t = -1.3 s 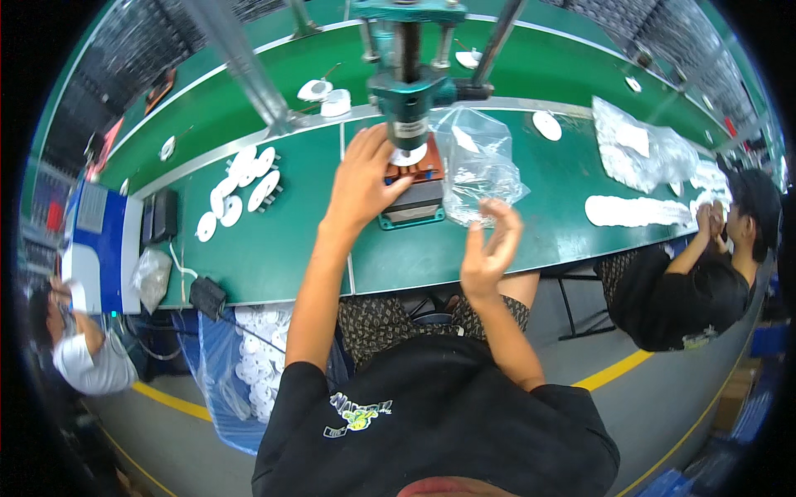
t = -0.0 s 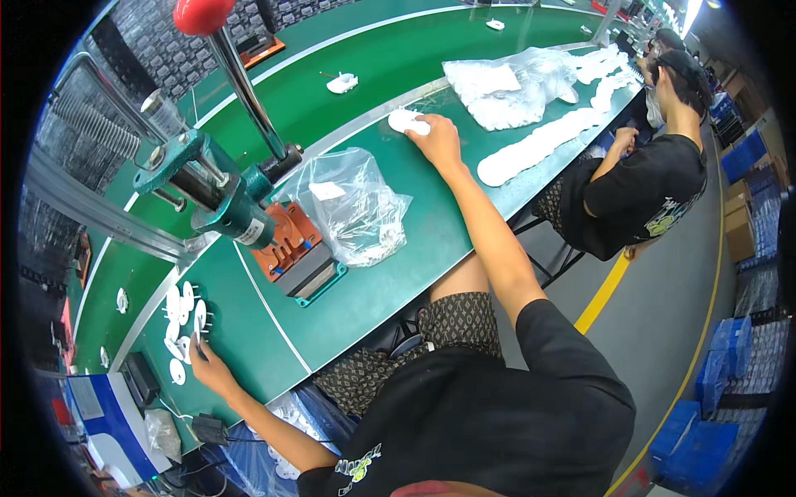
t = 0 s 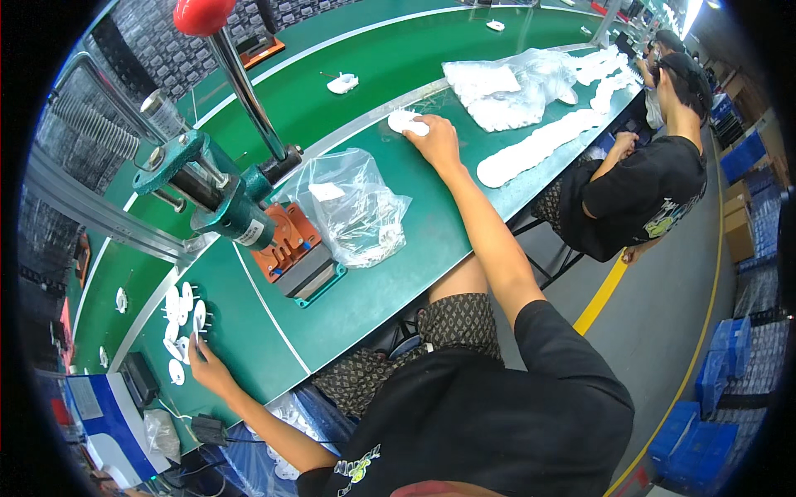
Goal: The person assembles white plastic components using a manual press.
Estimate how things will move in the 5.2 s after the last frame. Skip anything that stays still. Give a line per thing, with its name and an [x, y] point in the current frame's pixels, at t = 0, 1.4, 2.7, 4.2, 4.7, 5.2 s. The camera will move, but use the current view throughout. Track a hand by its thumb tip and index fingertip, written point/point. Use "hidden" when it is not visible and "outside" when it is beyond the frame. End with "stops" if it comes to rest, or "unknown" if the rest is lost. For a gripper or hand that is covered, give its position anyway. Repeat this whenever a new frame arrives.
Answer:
press lever with red knob: [243, 84] hidden hidden [299, 184] [250, 113] [250, 113]
white plastic disc: [199, 319] [320, 314] [320, 317] [279, 232] [294, 267] [340, 294]
left hand: [199, 340]/[190, 336] [336, 333]/[320, 317] [340, 325]/[323, 313] [290, 249]/[268, 224] [310, 279]/[290, 260] [344, 312]/[343, 296]
right hand: [404, 133]/[414, 121] [371, 229]/[362, 222] [334, 322]/[327, 313] [395, 201]/[327, 186] [350, 285]/[354, 265] [353, 309]/[344, 277]

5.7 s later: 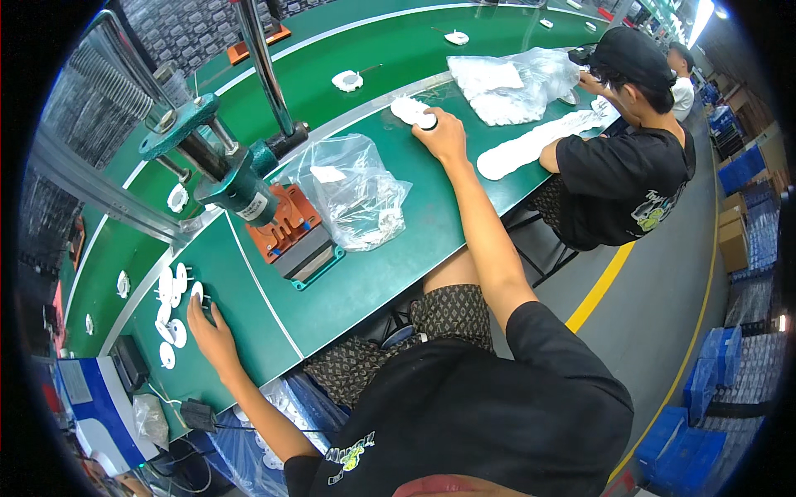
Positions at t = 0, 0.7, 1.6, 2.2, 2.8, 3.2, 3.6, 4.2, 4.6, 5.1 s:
press lever with red knob: [265, 65] [265, 65] [265, 65] [265, 65] [265, 65] [265, 65] [265, 65] [276, 89] [341, 211] [271, 65]
white plastic disc: [197, 296] [274, 299] [339, 303] [338, 296] [336, 298] [332, 297] [299, 258] [278, 208] [285, 211] [291, 207]
left hand: [210, 306]/[194, 294] [279, 315]/[270, 303] [344, 324]/[338, 308] [347, 317]/[337, 303] [349, 315]/[340, 305] [345, 316]/[314, 285] [307, 282]/[299, 268] [304, 230]/[272, 217] [292, 228]/[265, 205] [300, 229]/[274, 205]
right hand: [414, 126]/[426, 114] [411, 119]/[427, 109] [361, 221]/[358, 212] [360, 291]/[350, 284] [351, 302]/[346, 299] [344, 317]/[331, 309] [385, 263]/[377, 249] outside [468, 263]/[425, 290] [351, 225]/[356, 210]

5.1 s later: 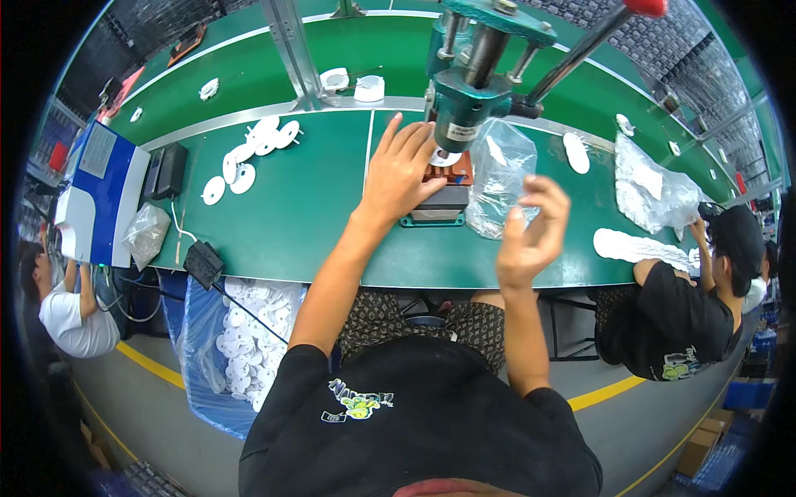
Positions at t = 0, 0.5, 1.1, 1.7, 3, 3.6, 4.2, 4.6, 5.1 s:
press lever with red knob: [585, 47] [585, 47] [585, 47] [585, 47] [585, 47] [585, 47] [585, 47] [585, 47] [545, 74]
white plastic disc: [444, 153] [450, 241] [575, 169] [584, 165] stops
white plastic disc: [230, 168] [230, 168] [224, 170] [325, 206] [420, 243] [418, 244] [417, 244] [431, 158] [440, 147]
left hand: [437, 176]/[435, 141] [442, 257]/[437, 231] [227, 155]/[217, 148] [303, 205]/[306, 193] [419, 264]/[421, 245] [421, 264]/[420, 245] [414, 265]/[417, 242] [424, 192]/[429, 171] [449, 172]/[439, 132]
right hand: [511, 208]/[526, 200] [442, 255]/[464, 236] [565, 166]/[580, 162] [511, 207]/[512, 218] [452, 251]/[451, 242] [432, 247]/[432, 240] [418, 271]/[422, 249] [452, 259]/[457, 244] outside

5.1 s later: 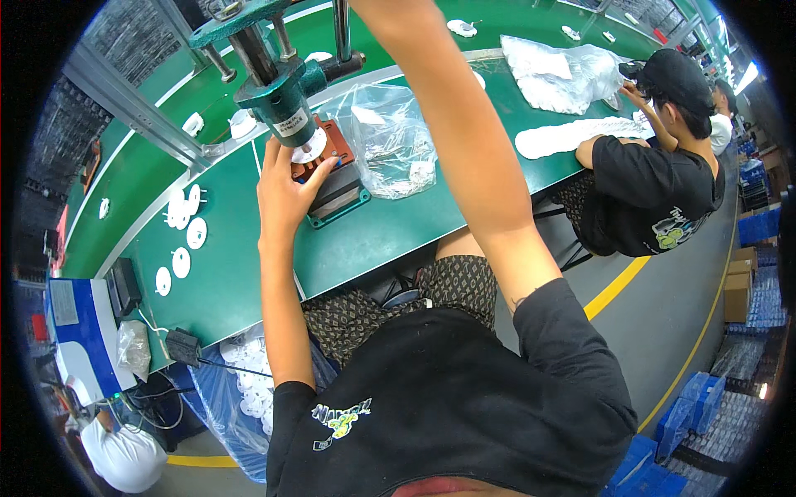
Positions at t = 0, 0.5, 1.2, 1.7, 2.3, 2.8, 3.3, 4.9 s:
press lever with red knob: [341, 27] [397, 118] [339, 16] stops
white plastic disc: [307, 145] [313, 149] [310, 170] [424, 161] [475, 89] stops
white plastic disc: [197, 232] [197, 232] [197, 232] [197, 232] [251, 240] [302, 249] [309, 244] [328, 257]
left hand: [330, 162]/[303, 132] [329, 171]/[301, 143] [304, 190]/[298, 177] [292, 231]/[282, 215] [256, 258]/[246, 238] [286, 242]/[281, 225] [329, 256]/[290, 232] [347, 276]/[325, 241]

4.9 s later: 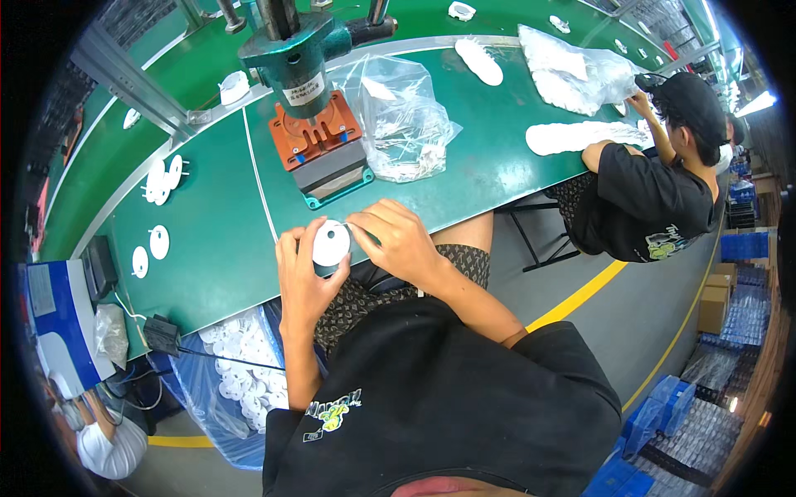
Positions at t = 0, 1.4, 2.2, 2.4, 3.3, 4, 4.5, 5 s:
press lever with red knob: [378, 11] [378, 11] outside [445, 2] outside stops
white plastic disc: [330, 242] [306, 213] [325, 110] [313, 118] [327, 200] [491, 80] stops
white plastic disc: [175, 171] [175, 171] [175, 171] [175, 171] [175, 171] [205, 159] [326, 221] [326, 227]
left hand: [341, 259]/[321, 220] [309, 232]/[308, 211] [332, 139]/[302, 100] [336, 137]/[305, 98] [307, 215]/[316, 194] [200, 171]/[200, 154] [318, 247]/[317, 226] [339, 253]/[328, 226]
right hand: [356, 230]/[354, 222] [371, 207]/[369, 198] unknown

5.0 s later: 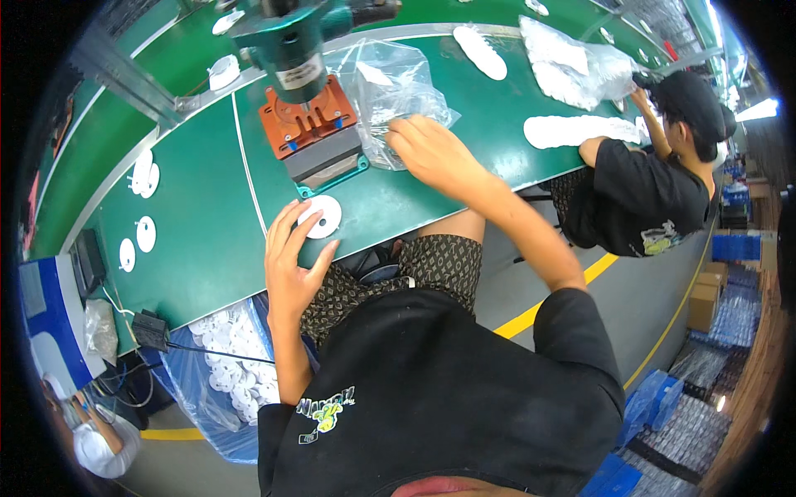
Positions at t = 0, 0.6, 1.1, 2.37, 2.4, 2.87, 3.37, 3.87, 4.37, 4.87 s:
press lever with red knob: outside outside outside outside outside outside outside [478, 34] outside outside
white plastic disc: [320, 216] [314, 216] [317, 216] [321, 223] [321, 218] [310, 109] [313, 97] [302, 107] [337, 209] [513, 78]
left hand: [331, 243]/[321, 214] [336, 234]/[321, 213] [333, 234]/[307, 198] [326, 234]/[305, 198] [327, 233]/[307, 199] [319, 146]/[308, 121] [330, 119]/[300, 89] [320, 122]/[302, 89] [336, 211]/[336, 193] [152, 226]/[133, 220]
right hand: [401, 153]/[395, 142] [340, 220]/[340, 210] [329, 225]/[327, 209] [326, 239]/[312, 221] [329, 243]/[315, 222] [377, 213]/[377, 195] unknown

